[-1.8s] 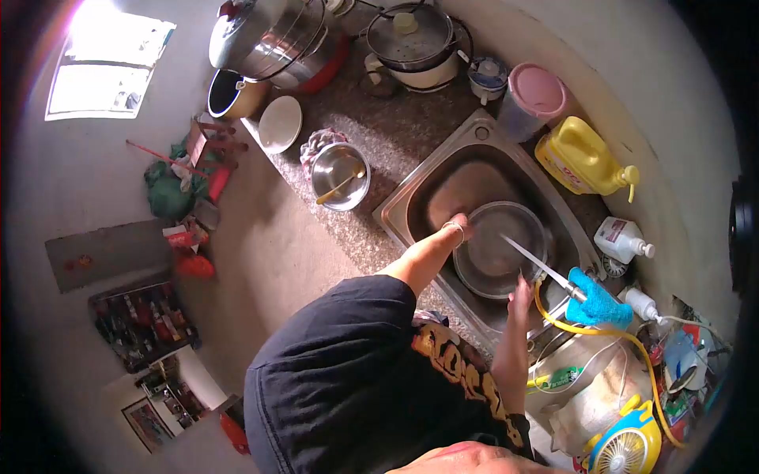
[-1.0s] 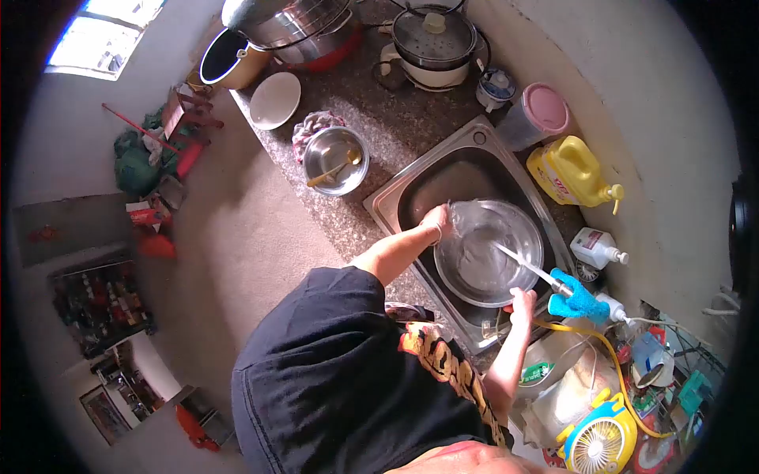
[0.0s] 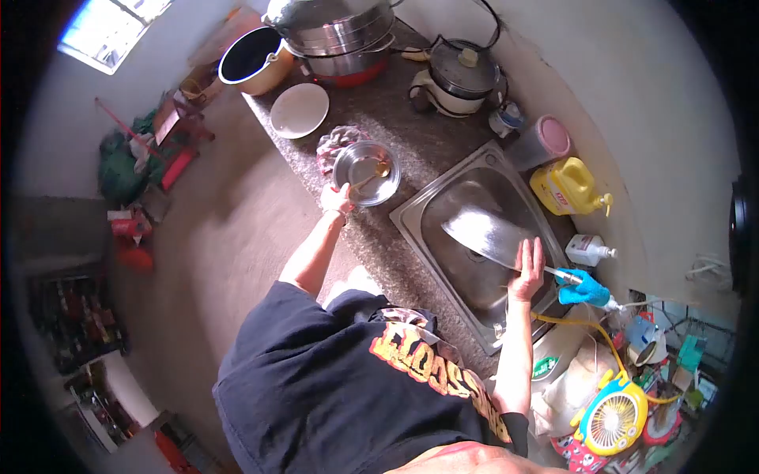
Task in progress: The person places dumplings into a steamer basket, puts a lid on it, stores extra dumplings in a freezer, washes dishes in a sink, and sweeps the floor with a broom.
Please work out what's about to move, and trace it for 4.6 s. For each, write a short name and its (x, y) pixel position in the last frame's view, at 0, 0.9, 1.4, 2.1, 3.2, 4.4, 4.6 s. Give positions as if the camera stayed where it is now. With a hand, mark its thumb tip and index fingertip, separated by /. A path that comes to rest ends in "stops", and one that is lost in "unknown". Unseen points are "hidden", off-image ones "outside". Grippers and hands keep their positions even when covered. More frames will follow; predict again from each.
large steel basin: (489, 237) (400, 159) (394, 160) stops
small steel bowl with spoon: (366, 173) (405, 170) (520, 257) (464, 168) (390, 166) stops
white plate: (299, 110) (299, 110) (299, 110) (299, 110) (290, 113) (510, 277) (518, 276)
left hand: (349, 183)/(338, 190) (380, 176)/(374, 178) (510, 247)/(503, 242) (440, 170)/(432, 162) (277, 138)/(272, 134) (522, 261)/(516, 240) (517, 257)/(514, 245)
right hand: (524, 255)/(527, 241) (423, 194)/(419, 201) (544, 279)/(541, 276) (542, 260)/(539, 257) (542, 260)/(541, 257) (509, 297)/(514, 292) (519, 297)/(522, 294)

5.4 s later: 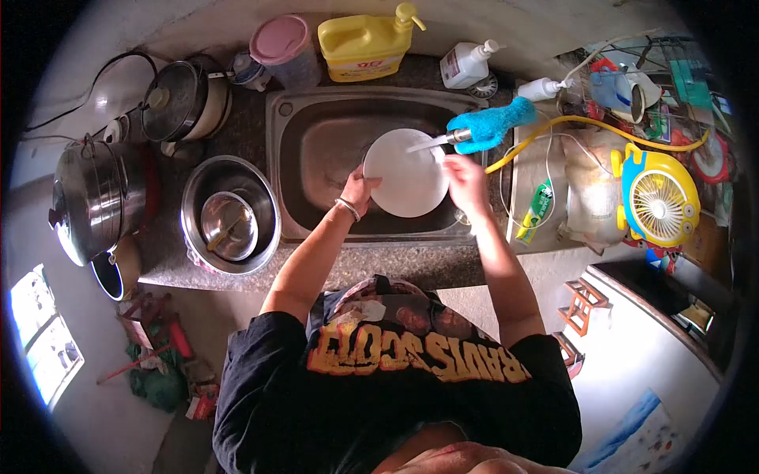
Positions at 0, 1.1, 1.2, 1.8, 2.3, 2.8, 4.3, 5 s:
white plate: (406, 173) (397, 179) (393, 170) (421, 187) (401, 177) (405, 176) (412, 188) (411, 174)
blue dishcloth: (489, 126) (489, 126) (489, 126) (405, 210) (404, 175) (412, 156) (412, 164) (413, 193)
left hand: (381, 182)/(384, 165) (373, 175)/(371, 154) (371, 162)/(367, 146) (379, 168)/(396, 167) (358, 163)/(376, 157) (365, 162)/(377, 160) (415, 149)/(421, 145) (386, 160)/(392, 157)
right hand: (442, 166)/(444, 157) (475, 160)/(489, 147) (490, 144)/(529, 125) (404, 201)/(406, 184) (410, 187)/(408, 179) (414, 152)/(416, 153) (431, 166)/(432, 161) (442, 185)/(447, 177)

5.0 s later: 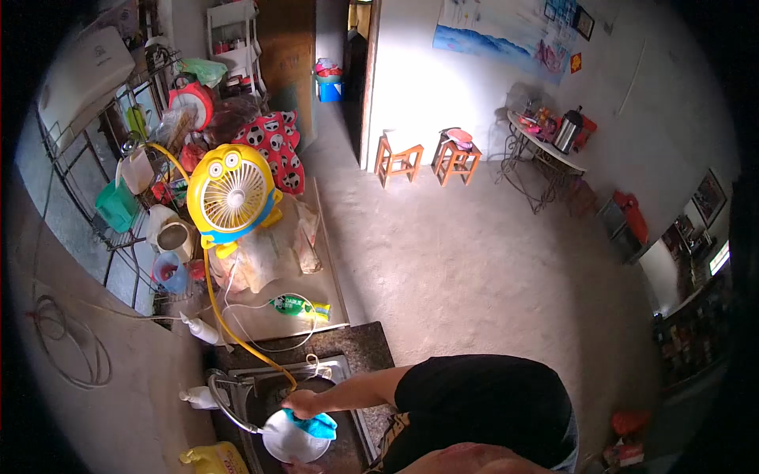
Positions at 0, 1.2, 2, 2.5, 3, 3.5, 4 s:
white plate: (295, 435) (295, 441) (284, 446) (279, 429) (298, 444) (293, 432) (276, 447)
blue dishcloth: (314, 423) (311, 430) (307, 416) (311, 437) (320, 414) (285, 447) (312, 435)
left hand: (294, 447)/(292, 442) (277, 452)/(278, 444) (293, 453)/(280, 453) (298, 434)/(285, 431) (292, 468)/(291, 463) (291, 464)/(300, 449) (288, 462)/(277, 466)
right hand: (295, 413)/(289, 408) (310, 426)/(294, 425) (274, 422)/(274, 418) (272, 416)/(274, 424) (293, 424)/(291, 421) (290, 450)/(277, 457) (306, 437)/(301, 443)

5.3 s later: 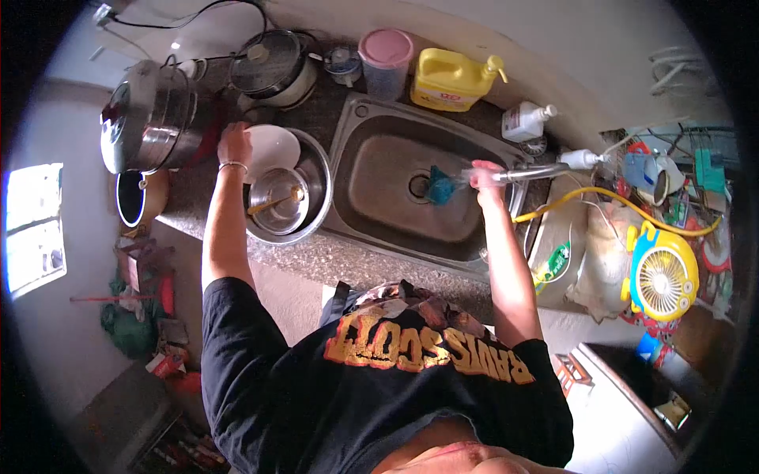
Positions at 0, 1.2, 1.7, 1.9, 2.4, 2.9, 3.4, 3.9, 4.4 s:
blue dishcloth: (442, 185) (463, 187) (468, 181) (466, 162) (518, 200) (529, 167) stops
left hand: (246, 132)/(246, 125) (452, 183)/(460, 172) (477, 165)/(473, 156) (471, 151)/(469, 159) (528, 183)/(515, 166) (464, 167)/(471, 175) (467, 195)/(461, 189) (247, 354)/(250, 343) (136, 424)/(132, 417)
right hand: (475, 167)/(476, 162) (489, 204)/(489, 199) (485, 178)/(474, 175) (469, 172)/(469, 165) (530, 213)/(529, 209) (479, 178)/(471, 176) (505, 180)/(507, 176) (463, 205)/(469, 199) (247, 312)/(246, 308)

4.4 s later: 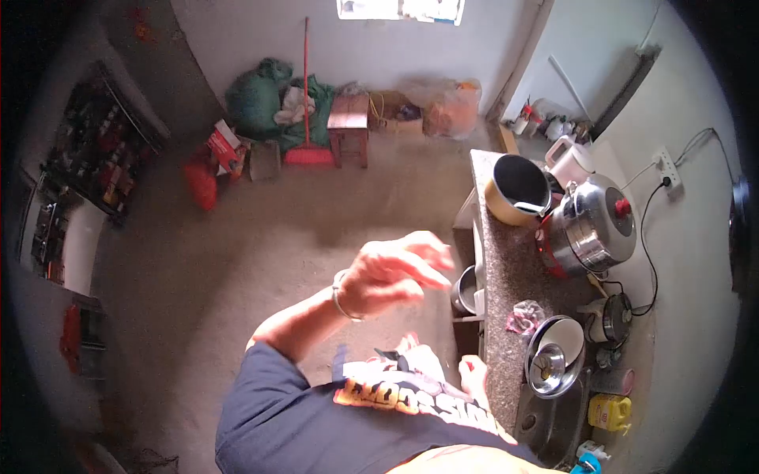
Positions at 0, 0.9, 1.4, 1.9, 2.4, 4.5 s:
left hand: (424, 297)/(443, 287) (459, 25)/(462, 22) (491, 64)/(497, 72) (502, 90)/(500, 91) (578, 105)/(576, 106) (673, 295)/(672, 293)
right hand: (462, 364)/(463, 361) (447, 110)/(446, 110) (520, 93)/(516, 95) (563, 107)/(566, 112) (598, 122)/(599, 129) (657, 363)/(655, 363)

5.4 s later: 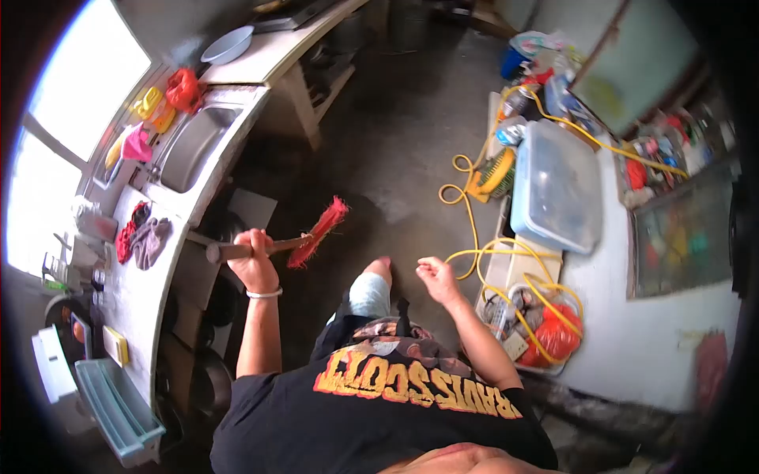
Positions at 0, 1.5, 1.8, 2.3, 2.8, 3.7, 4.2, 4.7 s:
red broom with wooden handle: (285, 245) (237, 135) (219, 152) (213, 148) (215, 147) (216, 152) (216, 147) (286, 102)
sliding window pane: (85, 85) (85, 85) (85, 85) (88, 61) (83, 73) (56, 162) (49, 181) (49, 181)
left hand: (256, 228)/(262, 237) (228, 131)/(228, 135) (224, 146)/(221, 150) (222, 143)/(222, 145) (222, 142)/(221, 145) (221, 145)/(218, 150) (219, 145)/(219, 148) (270, 119)/(276, 123)
right hand: (417, 268)/(418, 260) (188, 49)/(184, 49) (160, 45)/(154, 38) (123, 13)/(120, 1) (116, 14)/(115, 4) (108, 76)/(101, 68) (153, 90)/(144, 96) (255, 57)/(255, 59)

